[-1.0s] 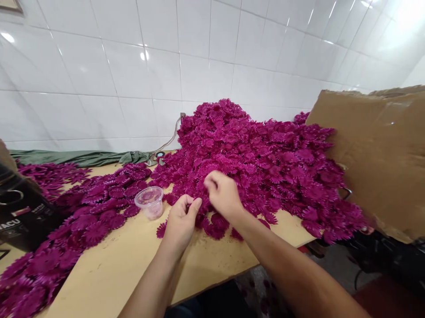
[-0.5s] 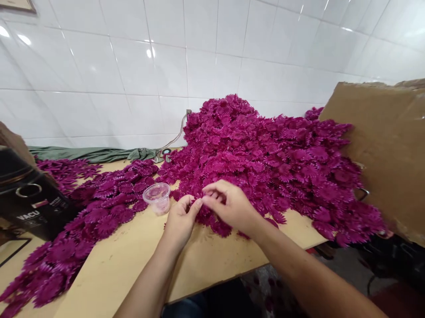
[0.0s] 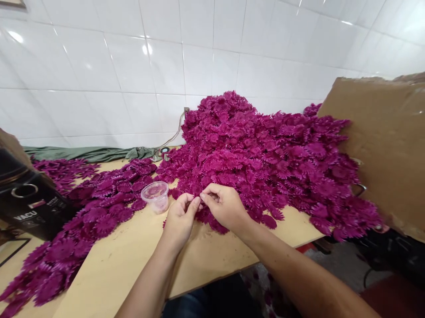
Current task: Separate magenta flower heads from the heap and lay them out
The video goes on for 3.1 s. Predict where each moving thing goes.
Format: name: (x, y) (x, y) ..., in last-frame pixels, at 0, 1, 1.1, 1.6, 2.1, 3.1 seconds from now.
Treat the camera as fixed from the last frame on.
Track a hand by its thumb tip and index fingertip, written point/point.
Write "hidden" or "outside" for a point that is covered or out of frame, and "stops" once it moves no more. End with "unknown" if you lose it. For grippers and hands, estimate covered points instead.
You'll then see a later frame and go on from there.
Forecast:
left hand: (205, 196)/(199, 207) (197, 196)/(197, 195) (197, 196)/(198, 199) (194, 196)/(195, 194) unknown
right hand: (203, 193)/(202, 199) (219, 177)/(229, 194) (220, 177)/(230, 194) (242, 178)/(249, 195) (245, 180)/(253, 188) (215, 203)/(232, 215)

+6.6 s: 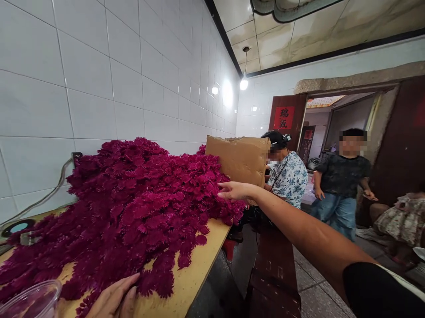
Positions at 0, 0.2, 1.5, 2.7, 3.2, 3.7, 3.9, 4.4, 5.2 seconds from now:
clear plastic cup: (32, 305) (32, 305) (29, 312) (61, 297) (61, 297) (61, 297) (61, 297) (61, 297) (61, 303)
stack of magenta flower heads: hidden hidden hidden hidden hidden (0, 245) (124, 248) (147, 245) (151, 249)
right hand: (215, 200)/(212, 187) (213, 206)/(210, 196) (167, 265)/(159, 271) unknown

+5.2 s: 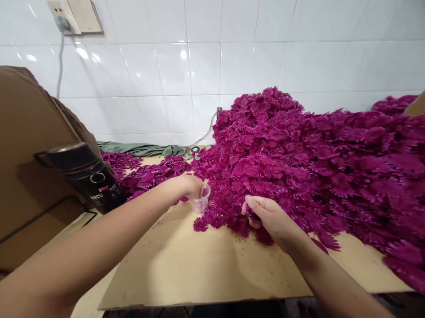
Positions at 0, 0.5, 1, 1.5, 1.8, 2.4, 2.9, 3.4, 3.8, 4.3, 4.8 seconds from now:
clear plastic cup: (200, 198) (200, 199) (196, 203) (195, 207) (195, 207) (191, 200) (190, 199) (190, 199) (195, 202) (191, 200) (191, 197)
stack of magenta flower heads: (252, 212) (260, 214) (255, 221) (251, 221) (254, 222) (256, 227) (230, 226) (169, 235) (145, 234) (149, 239) (153, 237)
right hand: (243, 196)/(245, 215) (254, 196)/(250, 217) (248, 210)/(244, 224) (245, 211)/(240, 218) (245, 219)/(240, 223) (248, 225)/(243, 229) (227, 216)/(222, 222) (192, 192)/(196, 181) (195, 200)/(195, 194) (182, 196)/(189, 187) (195, 231)/(196, 203)

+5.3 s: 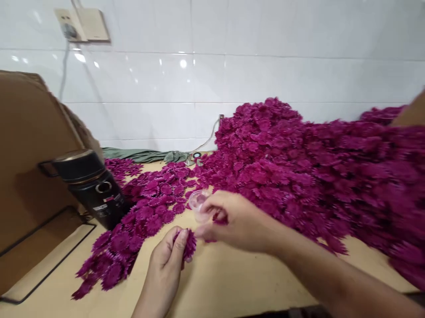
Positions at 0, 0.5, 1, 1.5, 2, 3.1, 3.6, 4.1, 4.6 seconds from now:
stack of magenta flower heads: (188, 245) (254, 233) (264, 226) (249, 211) (249, 207) (254, 211) (249, 205) stops
left hand: (192, 231)/(188, 254) (263, 222)/(258, 240) (272, 219)/(269, 233) (263, 197)/(248, 206) (248, 185)/(254, 205) (273, 207)/(257, 214) (253, 187)/(252, 207) (270, 207)/(252, 214) (254, 184)/(250, 207)
right hand: (199, 224)/(203, 218) (254, 218)/(252, 223) (286, 167)/(278, 173) (273, 170)/(267, 170) (254, 202)/(246, 201) (268, 164)/(265, 154) (248, 198)/(245, 199) (283, 160)/(277, 150) (247, 198)/(241, 196)

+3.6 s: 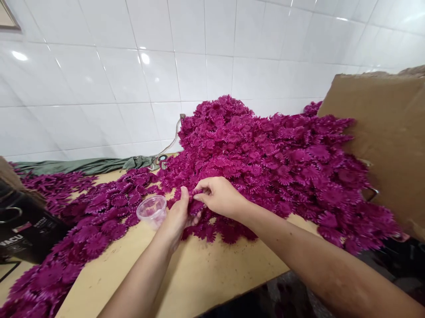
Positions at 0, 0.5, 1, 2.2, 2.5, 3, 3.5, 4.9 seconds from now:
stack of magenta flower heads: (194, 204) (188, 207) (192, 204) (198, 203) (199, 213) (192, 204) (187, 211) (192, 204)
left hand: (194, 186)/(199, 206) (205, 203)/(194, 213) (194, 183)/(196, 205) (206, 198)/(200, 210) (206, 208)/(199, 217) (191, 189)/(192, 213) (201, 206)/(197, 209) (200, 203)/(197, 213)
right hand: (194, 197)/(192, 199) (230, 154)/(226, 145) (194, 197)/(188, 196) (197, 194)/(198, 197) (230, 150)/(226, 147) (191, 201)/(192, 202) (230, 155)/(223, 153) (226, 161)/(224, 152)

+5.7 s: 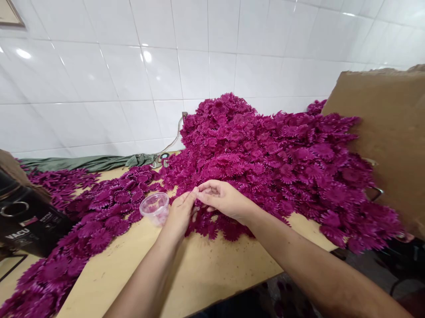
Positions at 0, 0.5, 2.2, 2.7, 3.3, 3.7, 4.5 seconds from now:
stack of magenta flower heads: (199, 202) (204, 202) (196, 205) (198, 208) (191, 211) (190, 209) (206, 208)
left hand: (203, 187)/(198, 204) (212, 197)/(207, 209) (204, 202)/(198, 207) (204, 195)/(196, 213) (200, 208)/(195, 215) (199, 198)/(190, 215) (208, 207)/(206, 215)
right hand: (196, 196)/(197, 193) (203, 189)/(203, 200) (209, 172)/(205, 169) (197, 206)/(201, 195) (232, 151)/(232, 145) (191, 198)/(191, 195) (227, 156)/(222, 152)

